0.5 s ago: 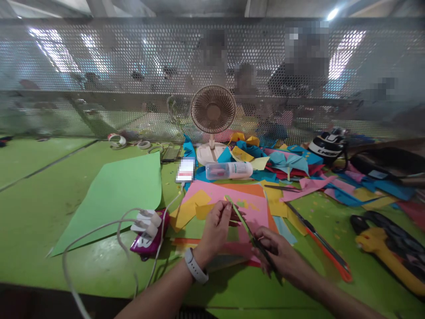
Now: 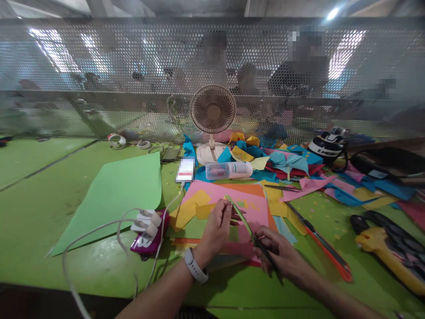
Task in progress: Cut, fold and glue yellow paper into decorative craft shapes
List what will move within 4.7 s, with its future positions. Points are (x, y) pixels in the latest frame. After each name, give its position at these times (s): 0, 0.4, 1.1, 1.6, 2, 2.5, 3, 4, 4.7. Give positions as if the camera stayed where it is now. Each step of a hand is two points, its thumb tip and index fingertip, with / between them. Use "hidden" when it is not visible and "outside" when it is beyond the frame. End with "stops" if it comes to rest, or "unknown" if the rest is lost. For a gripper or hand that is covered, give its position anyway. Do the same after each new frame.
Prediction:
left hand: (233, 206)/(236, 212) (235, 209)/(238, 214) (237, 208)/(239, 216) (234, 207)/(237, 214) (235, 208)/(238, 214) (238, 208)/(241, 216) (240, 210)/(242, 218) stops

